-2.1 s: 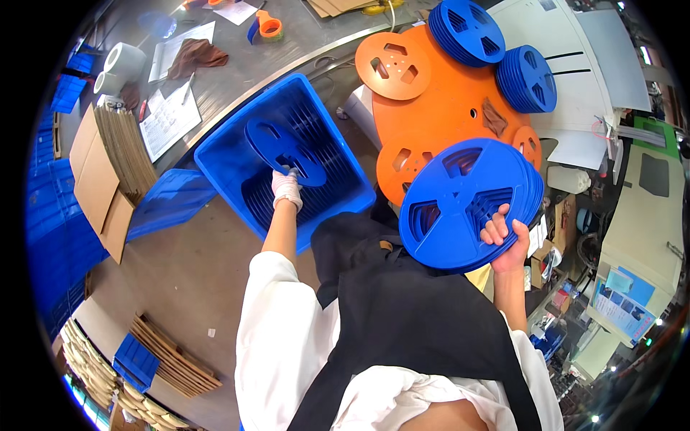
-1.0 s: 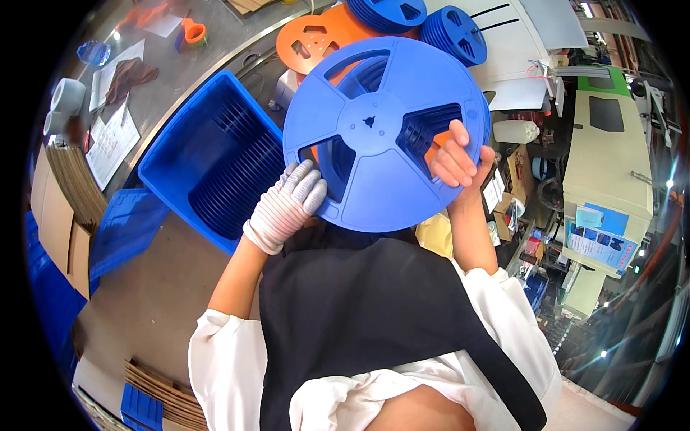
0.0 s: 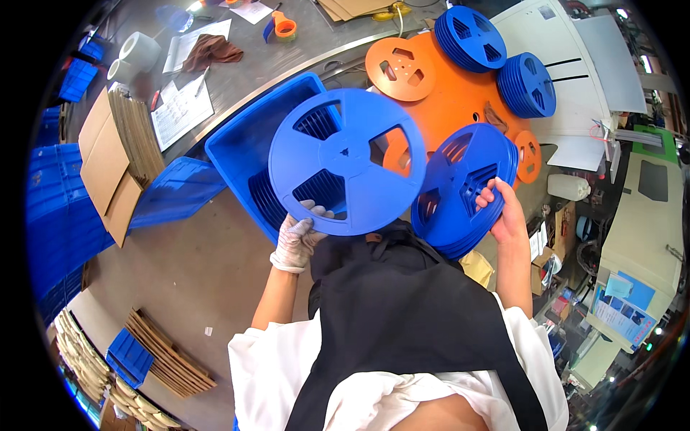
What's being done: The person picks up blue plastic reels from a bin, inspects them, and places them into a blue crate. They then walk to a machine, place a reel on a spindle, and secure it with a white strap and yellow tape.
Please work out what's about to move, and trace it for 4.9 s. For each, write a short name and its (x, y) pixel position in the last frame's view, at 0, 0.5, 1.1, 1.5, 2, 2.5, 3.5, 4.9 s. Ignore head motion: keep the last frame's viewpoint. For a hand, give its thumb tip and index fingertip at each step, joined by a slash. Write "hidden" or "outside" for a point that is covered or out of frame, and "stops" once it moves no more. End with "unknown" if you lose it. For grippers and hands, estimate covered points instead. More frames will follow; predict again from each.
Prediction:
stack of blue plastic reels: (466, 189) (467, 193) (478, 178) (468, 174) (491, 183) (469, 179) (473, 182) (467, 181)
blue plastic reel: (346, 159) (287, 158) hidden hidden hidden hidden hidden hidden
blue plastic reel: (459, 185) (462, 190) (471, 177) (467, 173) (387, 144) (332, 158) hidden hidden
blue plastic reel: hidden hidden hidden hidden (485, 182) (462, 178) (468, 180) (336, 160)
left hand: (311, 219)/(311, 204) (292, 179)/(286, 171) (337, 175)/(319, 148) (391, 222)/(410, 212) (345, 211)/(347, 197) (300, 220)/(300, 209) (330, 177)/(302, 150) (308, 224)/(308, 212)
right hand: (498, 178)/(491, 185) (498, 193)/(488, 196) (544, 207)/(516, 197) (558, 205)/(535, 198) (542, 198)/(511, 189) (536, 191)/(507, 185) (543, 212)/(514, 197) (530, 192)/(500, 175)

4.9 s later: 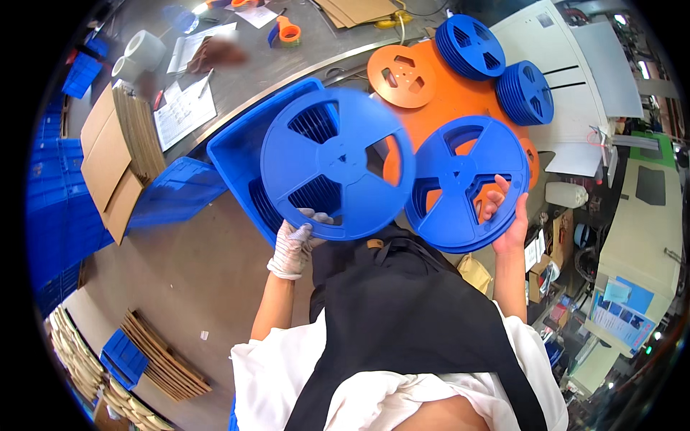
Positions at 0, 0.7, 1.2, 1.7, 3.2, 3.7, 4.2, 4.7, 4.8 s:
stack of blue plastic reels: (467, 183) (471, 199) (468, 198) (465, 198) (460, 185) (447, 205) (446, 211) (460, 188) (466, 192)
blue plastic reel: (339, 162) (288, 164) (311, 165) (293, 186) hidden hidden hidden hidden hidden
blue plastic reel: (464, 180) (469, 196) (466, 195) (462, 195) (459, 184) (445, 205) (442, 211) (457, 185) (456, 186)
left hand: (310, 224)/(310, 213) (291, 191)/(289, 183) (285, 230)/(284, 219) (275, 230)/(274, 220) (387, 247)/(407, 228) (452, 231)/(465, 196) (418, 173)/(423, 159) (381, 235)/(397, 217) (374, 238)/(391, 219)
right hand: (529, 193)/(499, 177) (523, 211)/(494, 196) unknown

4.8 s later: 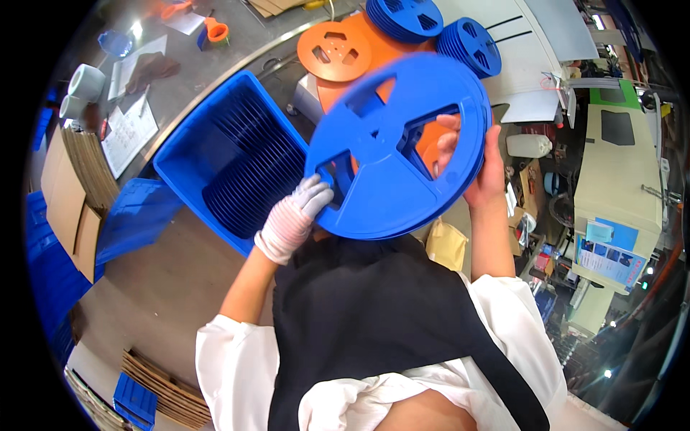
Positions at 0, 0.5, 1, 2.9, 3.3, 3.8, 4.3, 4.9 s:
stack of blue plastic reels: (403, 145) (429, 159) (415, 169) hidden hidden hidden hidden hidden
blue plastic reel: (390, 142) (309, 144) (238, 179) hidden hidden hidden hidden hidden
blue plastic reel: hidden hidden hidden (308, 148) (226, 186) (227, 239) (246, 240) (248, 236)
left hand: (319, 216)/(331, 192) (276, 222)/(280, 210) (244, 210)/(241, 204) (281, 228)/(285, 217) (182, 259)/(204, 258) (220, 282)/(238, 277) (246, 276)/(263, 273) (249, 270)/(263, 269)
right hand: (501, 124)/(442, 116) (468, 147)/(442, 150) (454, 162)/(433, 167) (431, 114)/(388, 116) (384, 96)/(351, 104) (256, 130)/(257, 132) (241, 134)/(239, 128) (234, 138)/(235, 132)

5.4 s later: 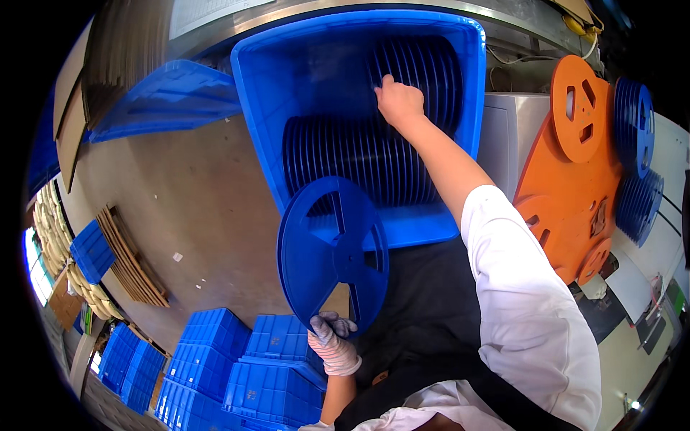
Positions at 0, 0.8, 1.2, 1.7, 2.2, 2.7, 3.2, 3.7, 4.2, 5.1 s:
stack of blue plastic reels: (633, 127) (633, 127) (633, 127) (633, 127) (633, 127) (633, 127) (633, 127) (633, 126) (632, 137) (540, 341)
blue plastic reel: (335, 258) (331, 144) (362, 115) hidden hidden hidden hidden hidden hidden hidden
blue plastic reel: hidden (438, 114) (414, 107) hidden hidden hidden hidden hidden hidden hidden
left hand: (314, 319)/(332, 318) (321, 200)/(340, 206) (360, 146)/(372, 163) (356, 161)/(348, 157) (380, 282)/(377, 273) (382, 284)/(382, 276) (399, 282)/(397, 274) (432, 280)/(428, 274) (445, 276)/(442, 266) (564, 394)/(599, 365)
right hand: (384, 94)/(390, 89) (473, 157)/(484, 117) (436, 151)/(443, 120) (418, 161)/(425, 142) (382, 177)/(388, 154) (379, 193)/(384, 160) (489, 230)/(484, 211) (610, 93)/(620, 97) (620, 153)/(622, 147) (597, 414)/(588, 411)

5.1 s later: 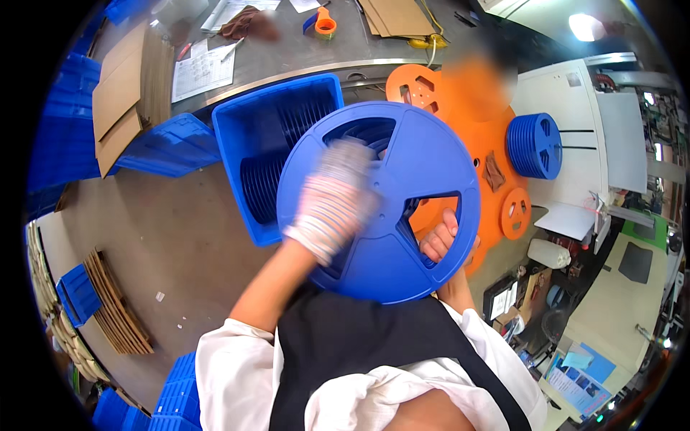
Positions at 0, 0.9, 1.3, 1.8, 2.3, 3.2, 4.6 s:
stack of blue plastic reels: (378, 201) (383, 197) (378, 180) (382, 198) (412, 180) (349, 199) (403, 167)
small bunch of blue plastic reels: hidden hidden hidden (235, 192) (218, 200) (299, 184) (191, 218)
left hand: (372, 190)/(368, 157) (302, 189)/(297, 164) (354, 207)/(323, 176) (209, 217)/(258, 192) (193, 233)/(238, 198) (330, 222)/(338, 200) (191, 266)/(207, 225)
right hand: (473, 233)/(458, 232) (482, 230)/(460, 225) (391, 251)/(372, 220) (463, 214)/(428, 206) (516, 236)/(488, 230) (328, 289)/(317, 241) (503, 234)/(491, 199)

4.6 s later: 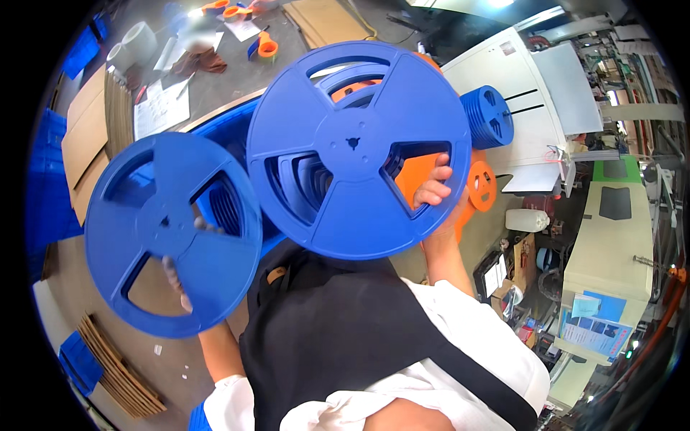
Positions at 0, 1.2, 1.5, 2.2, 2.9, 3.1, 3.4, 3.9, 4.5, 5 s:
stack of blue plastic reels: (359, 150) (375, 186) (373, 187) (355, 204) (351, 188) (357, 175) (350, 160) (347, 175) (378, 150) (396, 153)
small bunch of blue plastic reels: (172, 232) (225, 198) (228, 196) (226, 181) (239, 166) hidden hidden hidden hidden hidden
blue plastic reel: hidden (367, 185) (364, 185) (348, 204) (343, 190) (351, 177) (350, 159) (347, 175) (368, 150) (249, 167)
left hand: (178, 272)/(189, 230) (200, 227)/(245, 203) (203, 222)/(244, 196) (235, 175)/(233, 171) (226, 198)/(231, 210) (230, 234)/(235, 239) (215, 200)/(223, 198) (375, 189)/(363, 144) (320, 174)/(295, 156) (232, 189)/(276, 169)
right hand: (465, 183)/(443, 155) (398, 169)/(385, 160) (401, 171)/(388, 163) (376, 212)/(370, 212) (381, 196)/(371, 205) (415, 179)/(393, 179) (447, 176)/(420, 163) (446, 178)/(407, 170) (459, 170)/(416, 152) (439, 162)/(412, 151)

